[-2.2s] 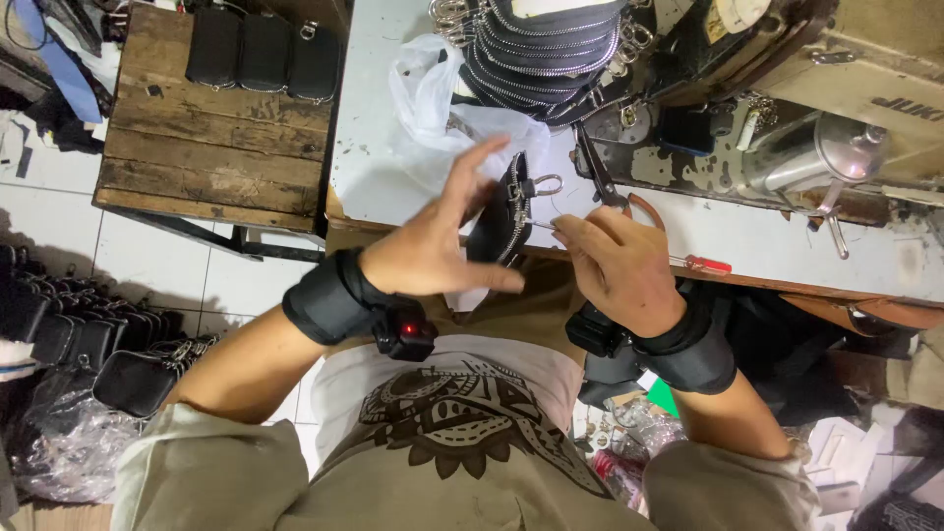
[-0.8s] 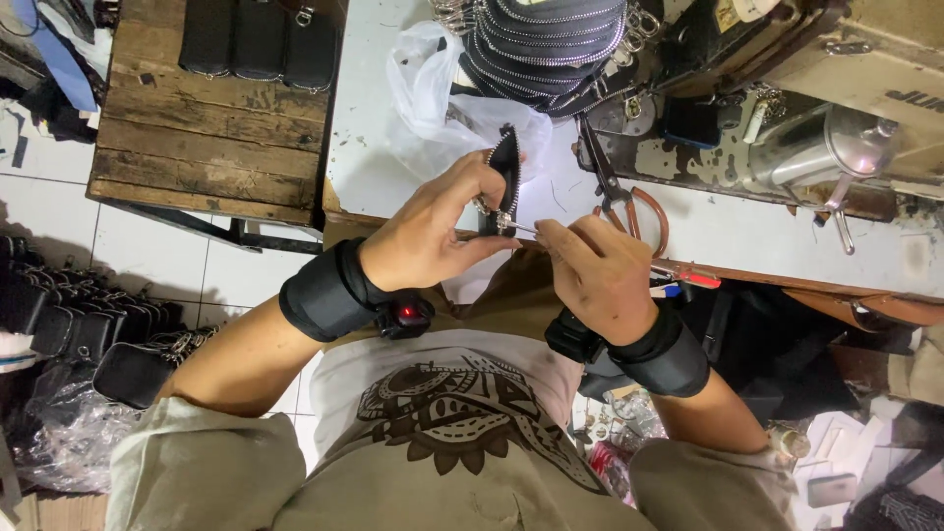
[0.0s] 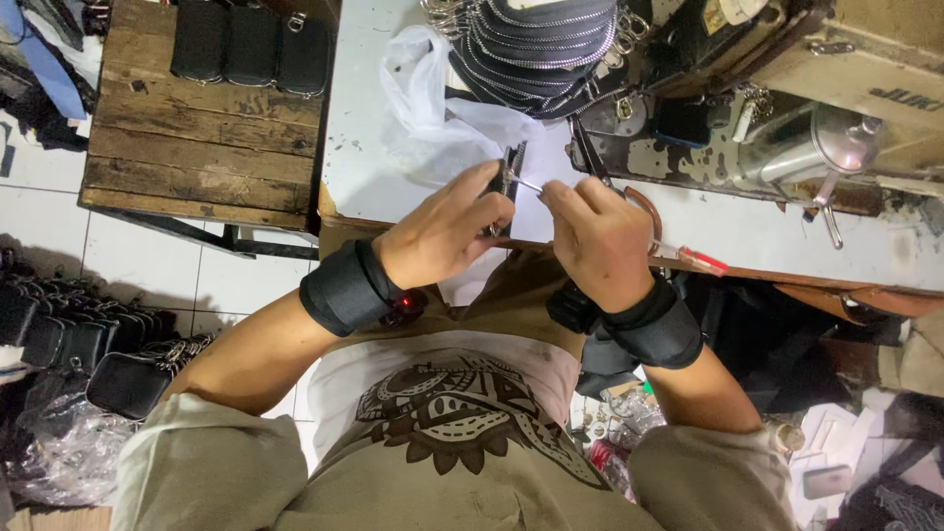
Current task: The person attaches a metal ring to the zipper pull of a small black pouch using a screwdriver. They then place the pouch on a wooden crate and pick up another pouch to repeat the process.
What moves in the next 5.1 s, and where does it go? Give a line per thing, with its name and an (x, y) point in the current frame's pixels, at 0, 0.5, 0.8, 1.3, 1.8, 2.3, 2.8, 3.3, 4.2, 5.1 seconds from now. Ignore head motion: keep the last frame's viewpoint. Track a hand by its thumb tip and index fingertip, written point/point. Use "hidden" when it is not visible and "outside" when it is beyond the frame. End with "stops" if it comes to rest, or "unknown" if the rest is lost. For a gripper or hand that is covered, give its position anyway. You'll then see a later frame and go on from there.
small black zippered pouch: (507, 189) (513, 193) (510, 197) (508, 196) (508, 192) (506, 185) (504, 193) (506, 195) (507, 211) (482, 212)
red-handled screwdriver: (619, 224) (665, 210) (734, 235) (706, 214) (677, 209) (679, 220) stops
left hand: (491, 235)/(499, 224) (497, 237)/(508, 218) (495, 240)/(500, 225) (505, 245)/(497, 227) (503, 245)/(492, 226) (504, 237)/(493, 216) (501, 244)/(492, 222) (501, 245)/(494, 223) (478, 233)/(513, 203) (508, 235)/(493, 155)
right hand: (555, 193)/(544, 196) (600, 161)/(594, 164) (668, 195)/(660, 187) (659, 187)/(659, 181) (661, 182)/(674, 176) (501, 293)/(496, 282) (477, 266)/(472, 260) (470, 280)/(460, 279) (556, 211)/(542, 179) (517, 183)/(511, 176)

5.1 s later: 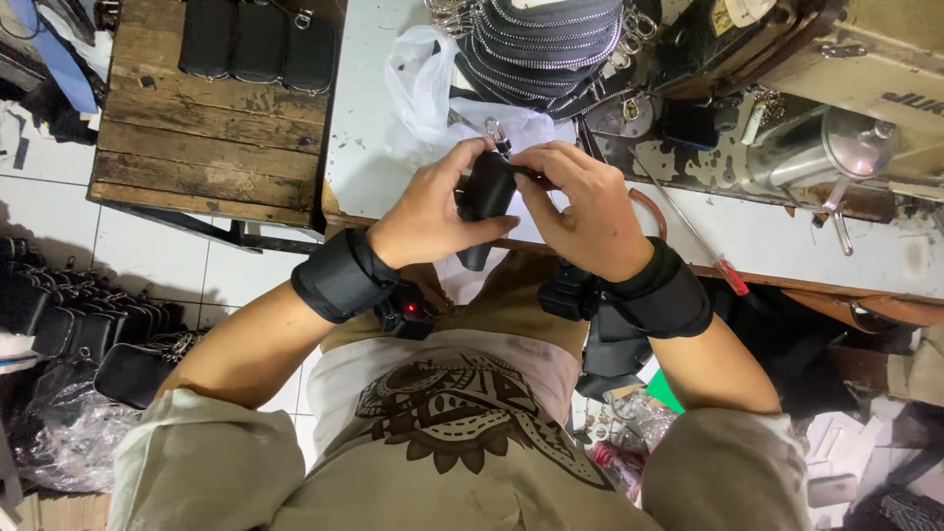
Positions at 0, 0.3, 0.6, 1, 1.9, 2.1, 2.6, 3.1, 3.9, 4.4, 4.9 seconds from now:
small black zippered pouch: (485, 204) (485, 206) (485, 198) (483, 189) (477, 219) (476, 221) (472, 222) (469, 221) (475, 195) stops
left hand: (511, 227)/(497, 146) (513, 229)/(499, 151) (510, 230)/(494, 148) (502, 234)/(496, 134) (472, 257)/(520, 187) (470, 259)/(520, 191) (467, 259)/(515, 191) (461, 259)/(509, 192) (479, 230)/(506, 164) (487, 222)/(498, 168) (490, 229)/(495, 176)
right hand: (521, 174)/(515, 167) (528, 180)/(517, 171) (528, 177)/(515, 171) (522, 186)/(517, 181) (520, 238)/(518, 237) (517, 239)/(516, 236) (517, 244)/(509, 242) (519, 239)/(520, 231) (503, 210)/(499, 207) (490, 212)/(491, 206) (478, 223)/(480, 218)

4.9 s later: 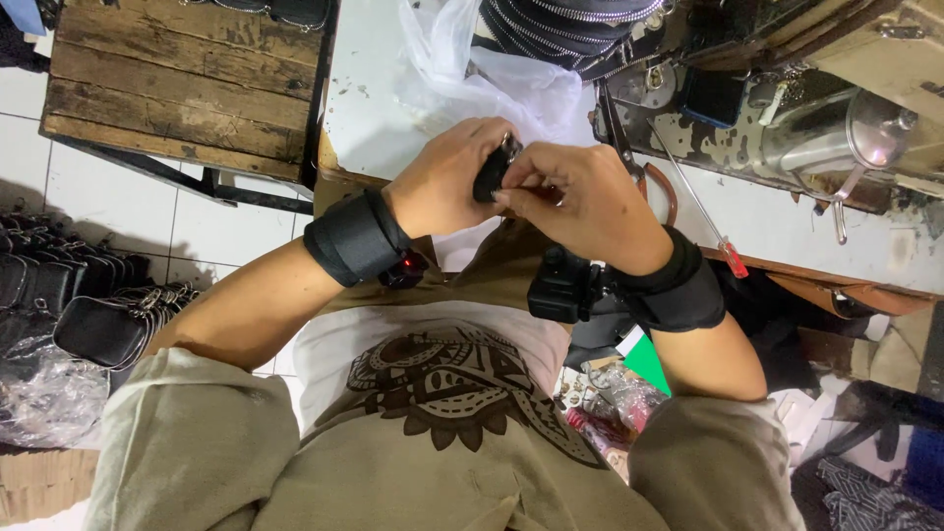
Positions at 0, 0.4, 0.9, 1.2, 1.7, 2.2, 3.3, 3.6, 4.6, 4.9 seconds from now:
small black zippered pouch: (494, 171) (492, 164) (491, 169) (495, 171) (499, 173) (495, 165) (489, 153) (476, 140) (465, 175) (471, 163)
left hand: (505, 203)/(516, 147) (498, 200)/(512, 134) (500, 193)/(506, 150) (502, 200)/(501, 156) (499, 203)/(508, 151) (509, 198)/(516, 132) (463, 160)/(476, 117) (432, 125)/(442, 85) (470, 200)/(479, 84) (480, 179)/(486, 73)
right hand: (503, 195)/(506, 191) (509, 187)/(526, 170) (494, 196)/(521, 146) (498, 195)/(527, 148) (499, 196)/(520, 137) (499, 189)/(505, 126) (495, 162)/(519, 129) (486, 180)/(502, 114) (454, 267)/(484, 101) (458, 246)/(494, 93)

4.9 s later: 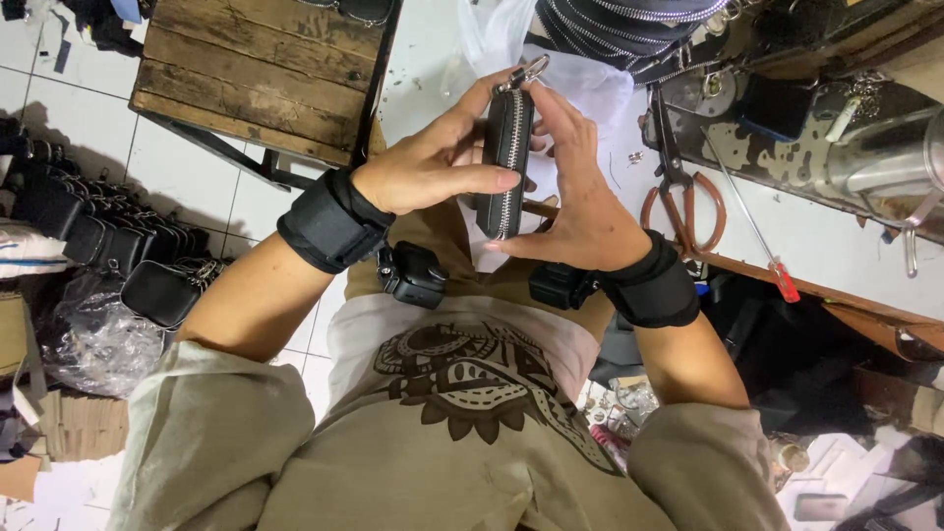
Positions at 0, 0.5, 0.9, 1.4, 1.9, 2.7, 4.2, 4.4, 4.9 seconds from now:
small black zippered pouch: (504, 162) (517, 157) (526, 107) (516, 116) (492, 123) (501, 141) (523, 172) (525, 173) (531, 169)
left hand: (512, 180)/(527, 72) (518, 183)/(529, 83) (510, 156)/(523, 89) (504, 138)/(502, 53) (491, 168)/(489, 81) (506, 157)/(502, 56) (516, 188)/(530, 98) (520, 186)/(534, 100) (519, 205)/(528, 100)
right hand: (485, 244)/(533, 94) (495, 239)/(553, 86) (506, 170)/(623, 68) (520, 174)/(617, 96) (527, 182)/(583, 117) (495, 222)/(532, 165) (497, 263)/(574, 102) (511, 254)/(567, 107) (516, 245)/(568, 107)

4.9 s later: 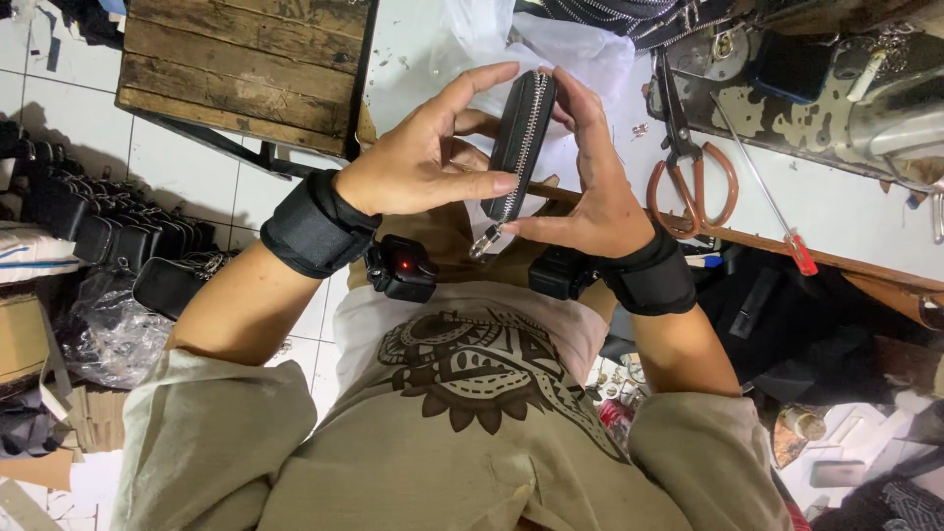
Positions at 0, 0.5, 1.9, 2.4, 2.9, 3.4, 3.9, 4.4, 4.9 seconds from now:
small black zippered pouch: (519, 145) (508, 147) outside outside outside outside outside outside outside
left hand: (507, 184)/(514, 68) (502, 190)/(510, 68) outside unknown
right hand: (506, 227)/(556, 73) (503, 230)/(541, 78) (503, 157)/(505, 148) (505, 168)/(503, 160) stops

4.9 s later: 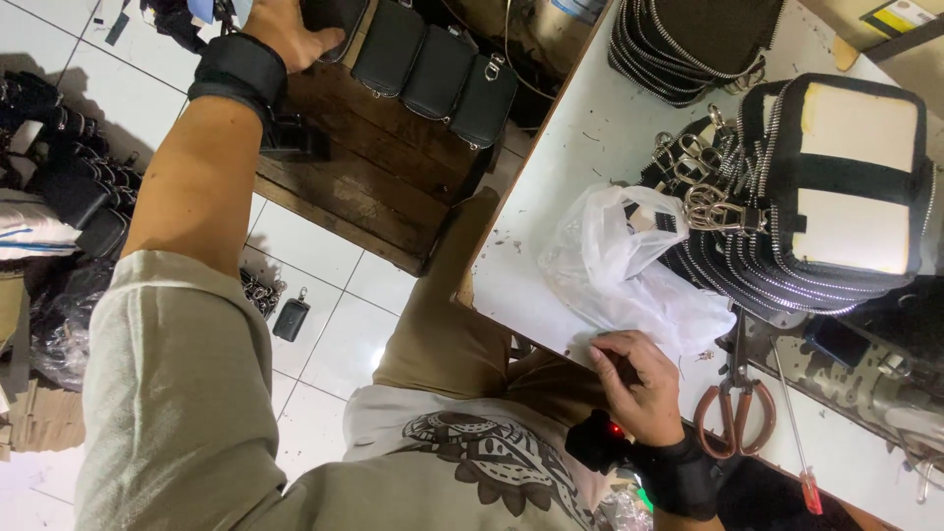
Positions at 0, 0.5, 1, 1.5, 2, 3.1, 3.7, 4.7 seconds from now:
small black zippered pouch: (333, 24) (323, 14) (323, 14) (323, 14) outside (340, 5) stops
small black zippered pouch: (388, 50) (398, 47) (394, 43) (388, 47) (379, 48) (382, 47) (386, 31) (392, 36)
left hand: (342, 33)/outside (409, 88)/(410, 25) (392, 84)/(392, 33) (385, 91)/(384, 43) (315, 20)/outside (369, 96)/(374, 20) (435, 100)/(441, 41) (471, 145)/(508, 127)

